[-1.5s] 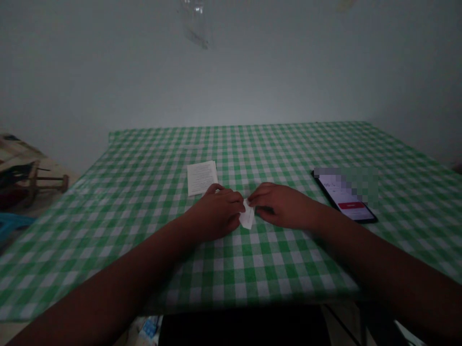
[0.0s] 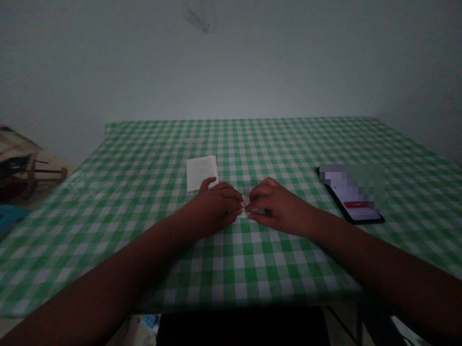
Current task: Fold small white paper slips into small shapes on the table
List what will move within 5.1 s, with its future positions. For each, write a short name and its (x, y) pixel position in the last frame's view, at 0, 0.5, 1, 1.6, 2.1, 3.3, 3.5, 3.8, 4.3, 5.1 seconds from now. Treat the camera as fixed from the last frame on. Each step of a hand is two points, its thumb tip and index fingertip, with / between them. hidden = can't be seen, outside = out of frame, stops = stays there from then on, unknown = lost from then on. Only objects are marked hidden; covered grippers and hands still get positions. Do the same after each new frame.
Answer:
left hand: (239, 212)/(243, 213) (244, 210)/(245, 208) (239, 205)/(239, 204) (237, 201)/(239, 197) (233, 203)/(240, 202) (236, 208)/(244, 205) (236, 208)/(245, 204) (237, 208)/(245, 205) (248, 210)/(243, 200) (244, 208)/(242, 197)
right hand: (250, 218)/(247, 215) (249, 207)/(249, 206) (254, 203)/(256, 200) (249, 213)/(238, 204) (253, 211)/(244, 200) (248, 213)/(246, 196) (252, 198)/(247, 196) (249, 210)/(246, 195) (252, 202)/(249, 198) (257, 188)/(262, 187)

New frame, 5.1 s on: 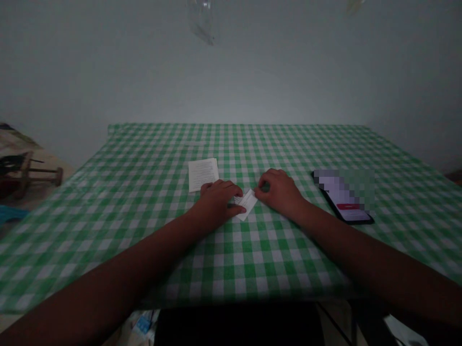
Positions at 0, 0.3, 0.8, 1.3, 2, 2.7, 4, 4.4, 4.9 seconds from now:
left hand: (244, 209)/(242, 198) (244, 211)/(244, 201) (244, 211)/(244, 203) (243, 210)/(244, 194) (232, 200)/(243, 198) (243, 215)/(244, 207) (241, 207)/(246, 205) (245, 214)/(250, 215) (240, 203)/(247, 204)
right hand: (256, 190)/(260, 189) (253, 192)/(255, 189) (257, 189)/(261, 186) (252, 195)/(257, 194) (242, 224)/(242, 220) (264, 201)/(264, 202) (252, 201)/(258, 202) (251, 195)/(255, 192) (247, 204)/(242, 203)

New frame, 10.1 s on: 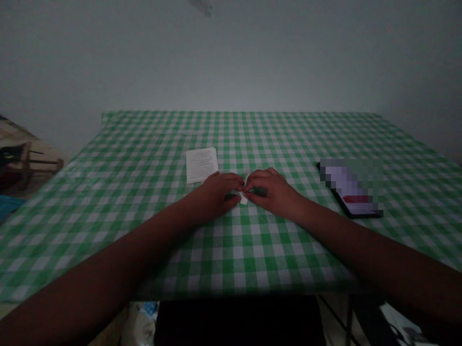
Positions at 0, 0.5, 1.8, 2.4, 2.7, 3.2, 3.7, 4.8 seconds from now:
left hand: (238, 200)/(245, 194) (239, 200)/(246, 194) (237, 202)/(245, 192) (241, 199)/(245, 196) (241, 200)/(245, 195) (241, 201)/(244, 196) (233, 200)/(248, 194) (246, 200)/(254, 198)
right hand: (246, 196)/(245, 195) (246, 208)/(244, 194) (258, 199)/(243, 198) (257, 202)/(243, 197) (259, 205)/(243, 199) (271, 190)/(252, 189) (260, 187)/(255, 183) (256, 195)/(254, 187)

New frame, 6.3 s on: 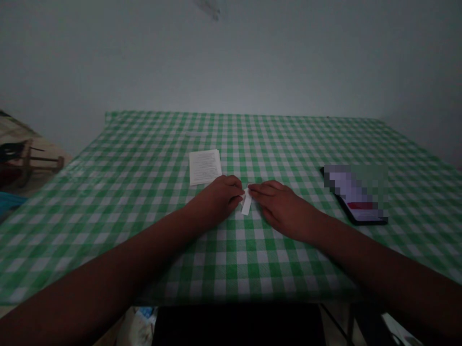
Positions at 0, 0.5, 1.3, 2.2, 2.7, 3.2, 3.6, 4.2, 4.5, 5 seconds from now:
left hand: (242, 199)/(247, 199) (242, 199)/(246, 196) (241, 200)/(246, 198) (243, 205)/(246, 198) (243, 204)/(249, 200) (242, 205)/(251, 201) (243, 204)/(249, 201) (243, 205)/(248, 201) (243, 206)/(248, 200) (245, 209)/(249, 201)
right hand: (260, 207)/(246, 194) (255, 204)/(246, 196) (249, 200)/(248, 193) (250, 196)/(248, 194) (255, 193)/(248, 195) (248, 197)/(249, 195) (252, 189)/(252, 182) (256, 179)/(255, 182) (262, 194)/(248, 191) (270, 191)/(252, 185)

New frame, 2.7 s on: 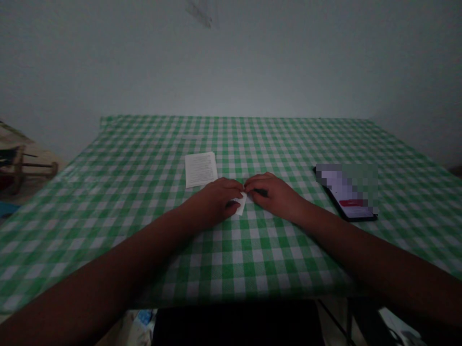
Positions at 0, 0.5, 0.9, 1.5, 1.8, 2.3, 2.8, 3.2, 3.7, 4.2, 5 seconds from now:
right hand: (250, 193)/(244, 195) (243, 197)/(245, 195) (248, 189)/(247, 182) (252, 180)/(251, 183) (257, 193)/(243, 191) (265, 191)/(247, 185) (248, 192)/(246, 187) (245, 208)/(247, 190) (248, 202)/(247, 192) (246, 204)/(247, 192) (255, 183)/(258, 182)

